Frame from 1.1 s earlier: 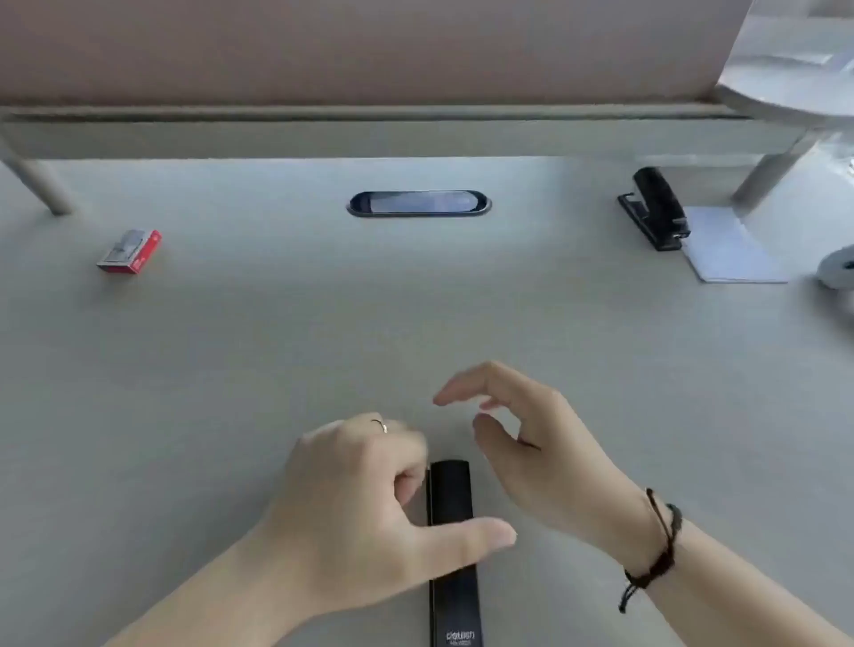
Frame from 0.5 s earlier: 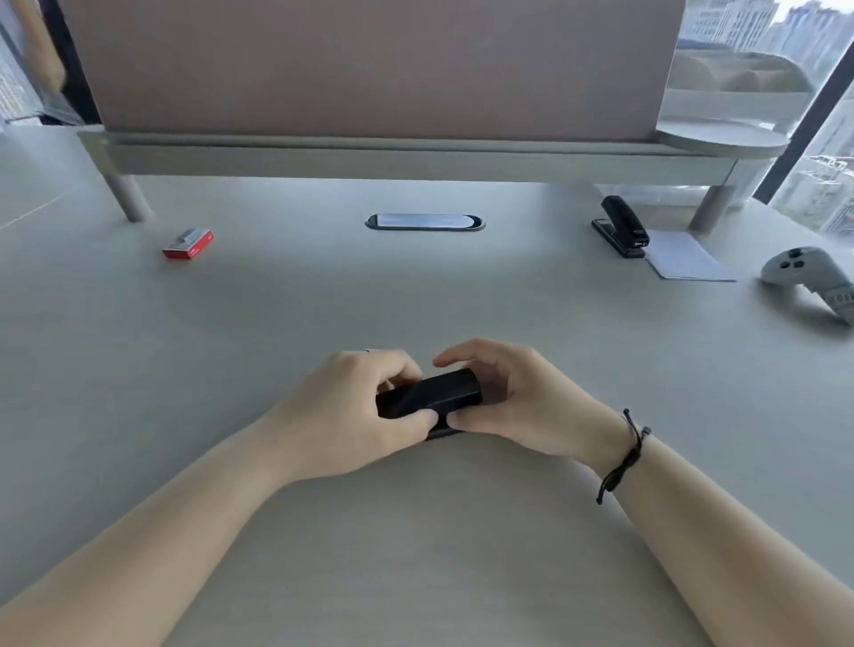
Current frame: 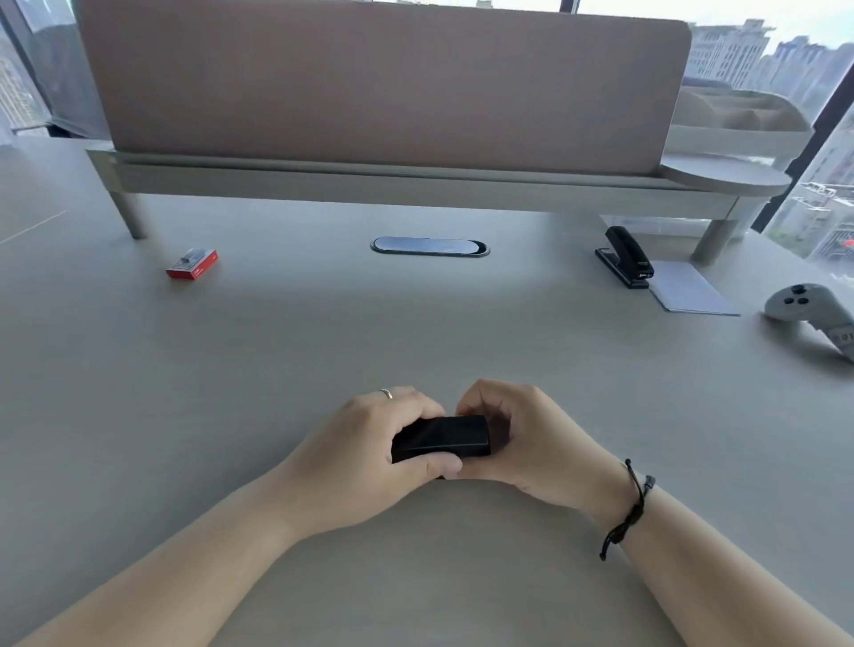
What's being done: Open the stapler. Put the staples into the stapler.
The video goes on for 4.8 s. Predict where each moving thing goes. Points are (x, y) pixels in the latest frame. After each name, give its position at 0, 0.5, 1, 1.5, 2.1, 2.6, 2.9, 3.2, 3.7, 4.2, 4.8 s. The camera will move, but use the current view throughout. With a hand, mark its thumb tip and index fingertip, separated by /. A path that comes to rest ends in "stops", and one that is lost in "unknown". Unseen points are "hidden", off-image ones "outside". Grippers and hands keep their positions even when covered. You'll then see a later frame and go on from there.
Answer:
black stapler: (438, 443) (410, 447) (378, 448) (393, 462) (393, 462) (393, 462) (393, 462) (393, 462) (403, 448) (398, 450) (384, 454)
silver strip of staples: (194, 257) (194, 257) (194, 257) (194, 257) (194, 257) (192, 256) (192, 254) (257, 277) (437, 414) (452, 427) (436, 434)
left hand: (458, 460)/(452, 443) (372, 406)/(381, 383) (279, 468)/(280, 444) (227, 344)/(224, 351) (134, 300)/(146, 305) (127, 297)/(136, 300) (136, 297)/(144, 299) (183, 314)/(183, 314) (388, 474)/(391, 426) (449, 437)/(438, 434) (445, 447)/(442, 434)
right hand: (440, 471)/(459, 438) (448, 469)/(472, 444) (448, 473)/(469, 440) (362, 379)/(374, 363) (183, 262)/(201, 251) (184, 254)/(189, 247) (186, 256)/(196, 248) (233, 286)/(244, 269) (416, 433)/(426, 391) (428, 437)/(463, 432) (465, 450)/(466, 419)

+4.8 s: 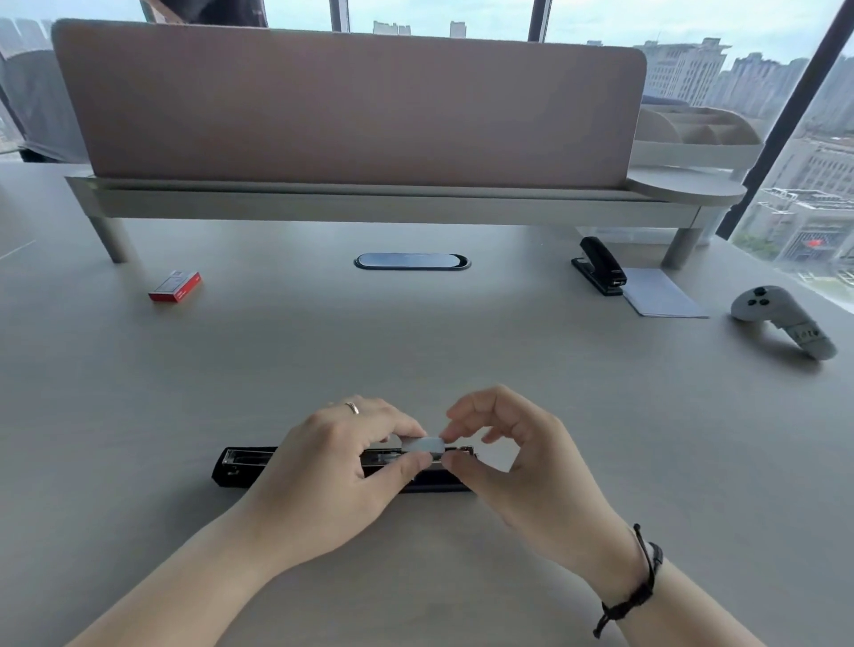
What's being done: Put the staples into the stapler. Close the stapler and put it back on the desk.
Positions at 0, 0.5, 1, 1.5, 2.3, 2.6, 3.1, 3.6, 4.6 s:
black stapler: (374, 468) (389, 468) (388, 467) (391, 468) (363, 458) (366, 458) (408, 452) (417, 456) (420, 474)
silver strip of staples: (423, 444) (428, 450) (434, 451) (440, 454) hidden hidden hidden hidden hidden
left hand: (431, 456)/(428, 444) (434, 459)/(432, 436) (421, 462)/(424, 451) (411, 465)/(423, 462) (310, 490)/(319, 456) (291, 497)/(295, 459) (396, 468)/(397, 423) (406, 479)/(419, 454) (395, 488)/(379, 499)
right hand: (451, 458)/(450, 428) (449, 459)/(445, 437) (454, 462)/(448, 440) (452, 469)/(447, 446) (451, 476)/(450, 458) (452, 479)/(452, 464) (447, 482)/(450, 467) (441, 472)/(451, 438) (447, 457)/(473, 470)

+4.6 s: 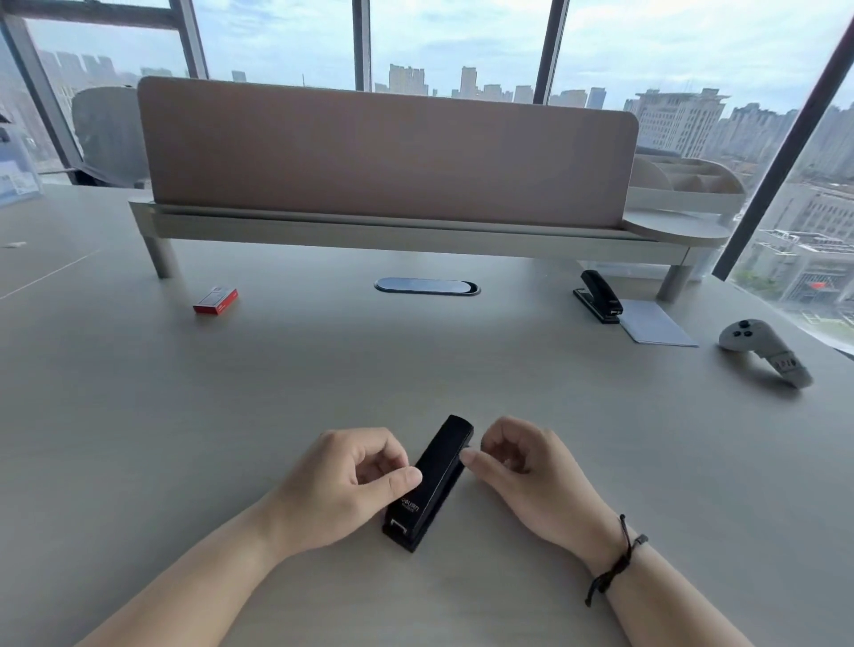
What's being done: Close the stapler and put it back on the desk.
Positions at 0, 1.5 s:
black stapler: (430, 482) (549, 297)
left hand: (418, 475)/(404, 483) (550, 289)/(539, 297)
right hand: (462, 451)/(484, 465) (561, 288)/(555, 305)

